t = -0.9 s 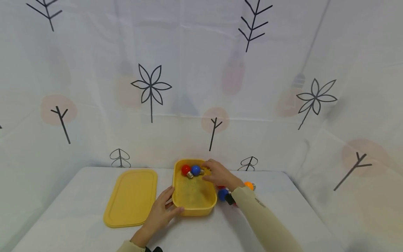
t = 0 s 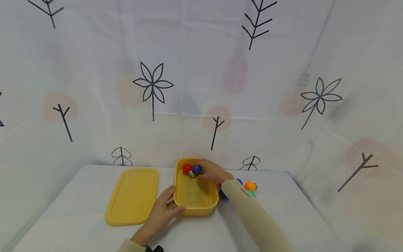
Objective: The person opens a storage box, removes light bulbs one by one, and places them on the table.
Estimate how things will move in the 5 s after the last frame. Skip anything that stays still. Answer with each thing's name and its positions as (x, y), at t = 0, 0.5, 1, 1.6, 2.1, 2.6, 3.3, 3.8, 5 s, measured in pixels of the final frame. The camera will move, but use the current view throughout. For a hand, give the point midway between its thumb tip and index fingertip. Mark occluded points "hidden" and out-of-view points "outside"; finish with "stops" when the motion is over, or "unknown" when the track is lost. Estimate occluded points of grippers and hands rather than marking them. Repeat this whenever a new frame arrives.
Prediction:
blue light bulb: (198, 170) (198, 171) (196, 173) (195, 178) (195, 177) (196, 174) (214, 172) (229, 175) (260, 180)
right hand: (201, 172) (200, 174) (198, 176) (198, 181) (198, 181) (200, 177) (217, 175) (233, 177) (264, 181)

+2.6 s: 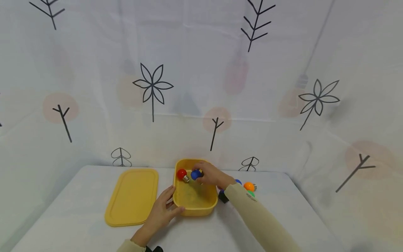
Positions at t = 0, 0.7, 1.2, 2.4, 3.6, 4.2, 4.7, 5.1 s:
blue light bulb: (196, 175) (213, 173) (229, 175) (259, 181) (261, 185) stops
right hand: (199, 177) (216, 175) (232, 178) (263, 182) (265, 186) (266, 185) (263, 179) (251, 174)

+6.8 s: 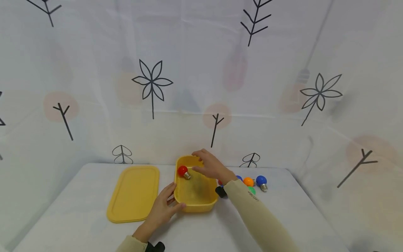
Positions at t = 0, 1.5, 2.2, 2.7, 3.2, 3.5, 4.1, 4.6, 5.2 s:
red light bulb: (183, 171) (183, 170) (184, 172) (184, 173) (184, 167) (186, 166) (195, 167) (206, 171) (222, 178)
right hand: (197, 163) (186, 172) (188, 174) (188, 174) (188, 170) (190, 167) (200, 169) (211, 172) (228, 181)

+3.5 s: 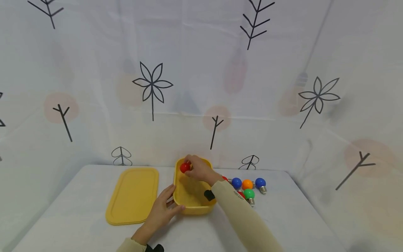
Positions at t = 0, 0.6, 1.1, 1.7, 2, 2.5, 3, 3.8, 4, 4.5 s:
red light bulb: (185, 168) (195, 168) (205, 172) (222, 180) (233, 183) (247, 184) (257, 187) (261, 193) stops
right hand: (190, 169) (199, 170) (210, 174) (228, 182) (239, 185) (253, 186) (263, 189) (267, 196) stops

